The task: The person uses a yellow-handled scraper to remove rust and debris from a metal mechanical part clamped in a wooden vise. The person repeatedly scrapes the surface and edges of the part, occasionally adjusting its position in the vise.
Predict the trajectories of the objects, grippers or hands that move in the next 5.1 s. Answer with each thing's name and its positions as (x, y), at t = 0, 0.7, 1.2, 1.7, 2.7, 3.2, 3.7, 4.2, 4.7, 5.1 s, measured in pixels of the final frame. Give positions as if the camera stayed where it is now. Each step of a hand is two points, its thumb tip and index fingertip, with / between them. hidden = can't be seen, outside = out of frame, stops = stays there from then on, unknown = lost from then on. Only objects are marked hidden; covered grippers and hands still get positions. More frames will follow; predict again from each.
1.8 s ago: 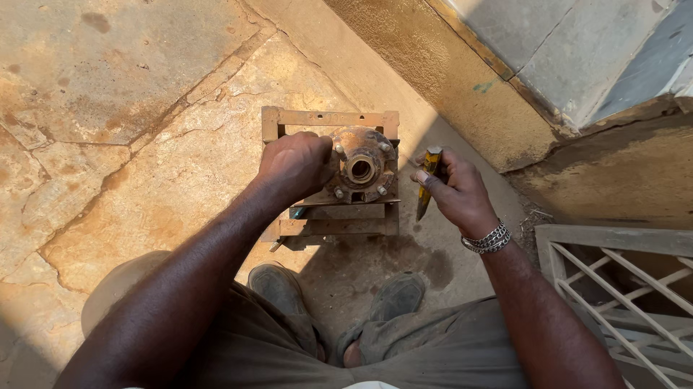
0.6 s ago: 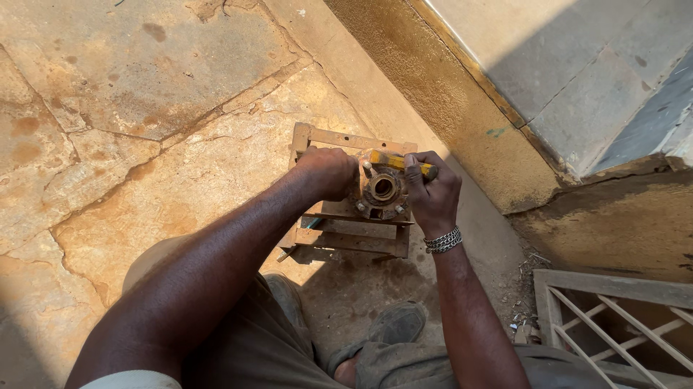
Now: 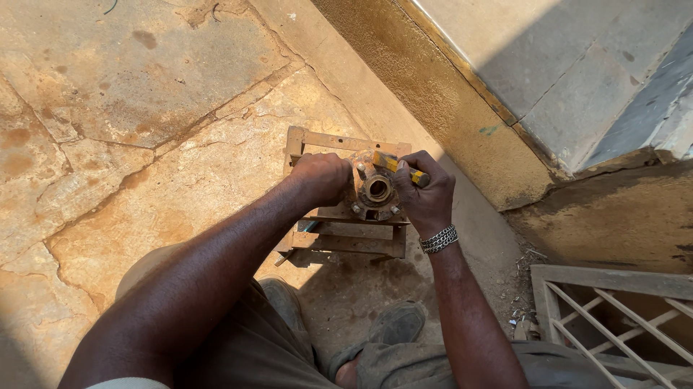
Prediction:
yellow metal scraper chisel: (400, 169) (409, 163) (382, 162) (401, 153) (415, 146) (409, 151) (403, 153) (393, 153) (410, 160) (411, 164)
left hand: (346, 183)/(330, 173) (352, 191)/(339, 173) (345, 196)/(338, 183) (345, 191)/(335, 182) (342, 192)/(339, 168) (345, 196)/(338, 175) (347, 192)/(340, 176) (344, 189)/(335, 180) (345, 184)/(335, 178) (362, 178)/(344, 166)
right hand: (404, 159)/(405, 162) (406, 151)/(405, 155) (387, 144)/(391, 153) (393, 144)/(398, 152) (416, 132)/(417, 146) (411, 134)/(412, 149) (408, 141)/(414, 156) (404, 140)/(406, 154) (415, 147)/(417, 161) (412, 149)/(411, 164)

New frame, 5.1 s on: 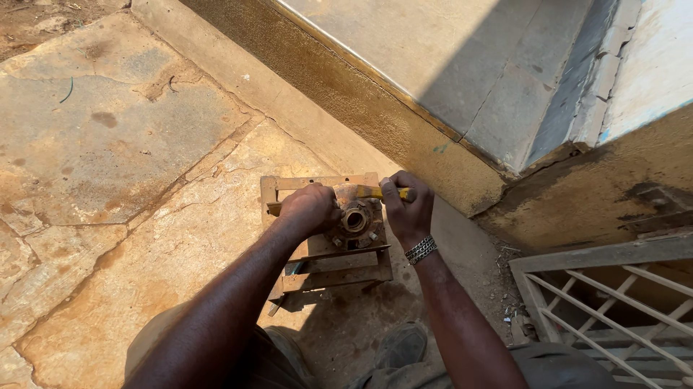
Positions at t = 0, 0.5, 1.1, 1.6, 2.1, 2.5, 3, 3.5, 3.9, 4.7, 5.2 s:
yellow metal scraper chisel: (386, 192) (373, 199) (375, 198) (371, 199) (367, 201) (376, 184) (370, 187) (367, 193) stops
left hand: (342, 211)/(324, 202) (334, 217)/(324, 212) (334, 221)/(327, 204) (334, 216)/(326, 207) (319, 205)/(320, 185) (317, 200)/(316, 183) (321, 196)/(320, 186) (317, 198)/(318, 191) (319, 201)/(318, 193) (322, 203)/(320, 194) (325, 210)/(324, 200)
right hand: (384, 179)/(386, 192) (373, 188)/(377, 197) (372, 186)/(374, 195) (368, 188)/(371, 195) (366, 190)/(371, 199) (369, 179)/(373, 187) (359, 181)/(361, 185) (361, 186)/(365, 192) (362, 187)/(366, 191) (371, 189)/(376, 195) (368, 197)/(368, 190)

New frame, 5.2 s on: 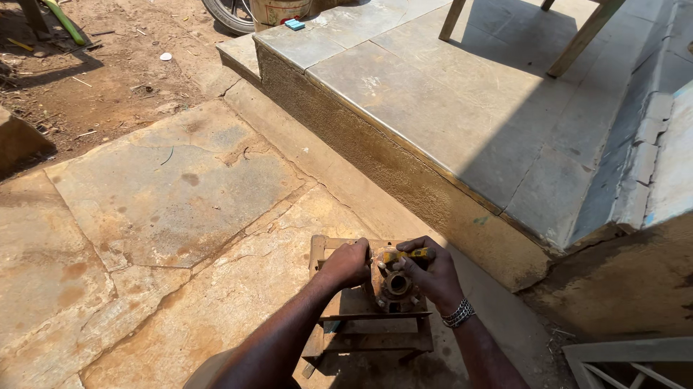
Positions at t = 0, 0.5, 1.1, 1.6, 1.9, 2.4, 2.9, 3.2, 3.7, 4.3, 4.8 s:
yellow metal scraper chisel: (407, 255) (397, 247) (392, 244) (386, 245) (387, 246) (376, 260) (397, 249) (396, 242) (415, 234) (416, 240) (417, 246)
left hand: (363, 269)/(362, 259) (359, 251)/(350, 238) (362, 259)/(353, 242) (361, 255)/(355, 236) (361, 256)/(355, 235) (367, 251)/(354, 239) (362, 261)/(359, 241) (358, 262)/(353, 243) (357, 259)/(349, 237) (360, 258)/(350, 237) (377, 258)/(371, 246)
right hand: (406, 258)/(406, 252) (391, 249)/(400, 239) (387, 245)/(394, 234) (384, 248)/(387, 237) (385, 248)/(386, 235) (382, 267)/(378, 251) (395, 247)/(415, 236) (397, 239)/(410, 226) (414, 229)/(433, 222) (416, 236)/(433, 228) (418, 241)/(432, 234)

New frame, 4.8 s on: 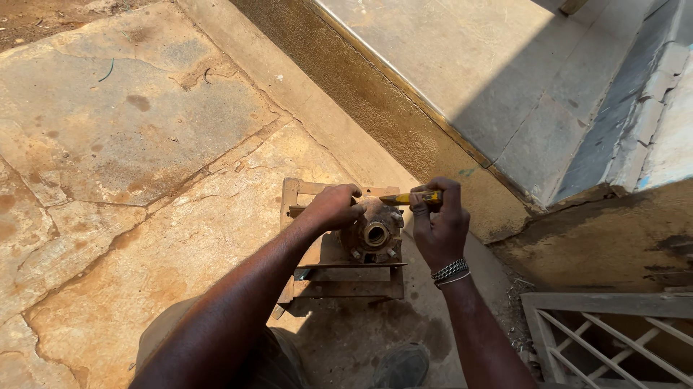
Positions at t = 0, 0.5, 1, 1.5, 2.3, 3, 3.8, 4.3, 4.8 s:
yellow metal scraper chisel: (410, 199) (406, 209) (413, 205) (427, 201) (413, 204) (436, 191) (435, 193) (426, 204) (425, 201)
left hand: (363, 208)/(357, 194) (360, 224)/(351, 211) (361, 221)/(352, 211) (359, 218)/(351, 209) (359, 217)/(352, 209) (360, 219)/(353, 208) (357, 216)/(354, 206) (358, 218)/(351, 210) (363, 215)/(355, 209)
right hand: (412, 193)/(428, 187) (412, 207)/(428, 201) (422, 203)/(438, 201) (421, 203)/(438, 199) (409, 200)/(430, 194) (427, 190)/(444, 186) (428, 189)/(444, 189) (419, 201)/(436, 199) (423, 198)/(437, 194)

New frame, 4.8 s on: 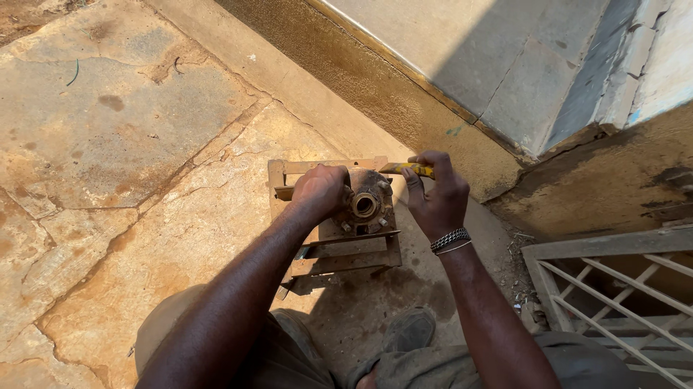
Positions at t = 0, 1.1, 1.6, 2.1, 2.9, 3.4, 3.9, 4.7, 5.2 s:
yellow metal scraper chisel: (407, 170) (390, 196) (383, 194) (389, 185) (389, 194) (405, 199) (415, 191) (438, 187) (399, 173)
left hand: (350, 193)/(342, 187) (349, 194)/(339, 186) (349, 190)/(341, 184) (349, 196)/(341, 187) (349, 193)/(341, 187) (356, 187)/(355, 172) (354, 182)/(355, 172) (345, 161)/(336, 169) (344, 156)/(337, 164)
right hand: (405, 167)/(418, 161) (402, 212)/(398, 215) (400, 208)/(396, 213) (399, 209)/(397, 219) (397, 200)/(397, 200) (416, 191)/(429, 188) (416, 195)/(434, 194) (438, 194)/(476, 189) (393, 178)/(420, 173)

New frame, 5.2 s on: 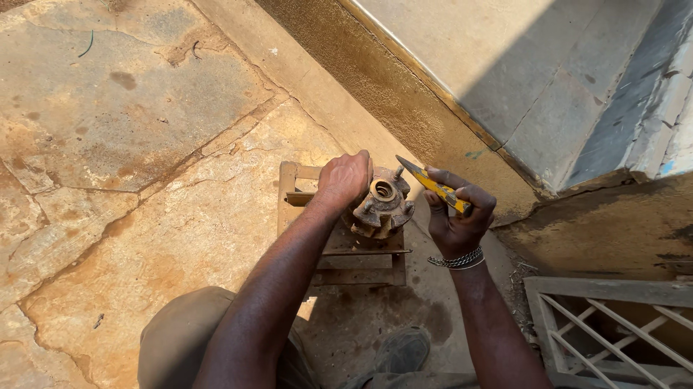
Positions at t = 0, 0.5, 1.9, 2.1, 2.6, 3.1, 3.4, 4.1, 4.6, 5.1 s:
yellow metal scraper chisel: (435, 187) (424, 177) (456, 183) (462, 177) (431, 199) (443, 213) (449, 221) (425, 222) (452, 214) (462, 213)
rusty round metal housing with studs: (379, 202) (379, 203) (375, 202) (376, 202) (374, 203) (370, 204) (376, 209) (367, 211) stops
left hand: (368, 160)/(359, 167) (367, 163)/(357, 169) (363, 167)/(355, 169) (362, 171)/(353, 170) (360, 189)/(361, 177) (359, 196)/(352, 184) (361, 204)/(360, 185) (349, 197)/(353, 196) stops
right hand: (428, 191)/(458, 190) (415, 175)/(432, 171) (465, 169)/(494, 172) (454, 170)/(482, 167) (433, 195)/(455, 192) (445, 208)/(464, 213) (448, 218)/(468, 221) (428, 219)/(444, 215) (457, 219)/(472, 220) (451, 217)/(467, 217)

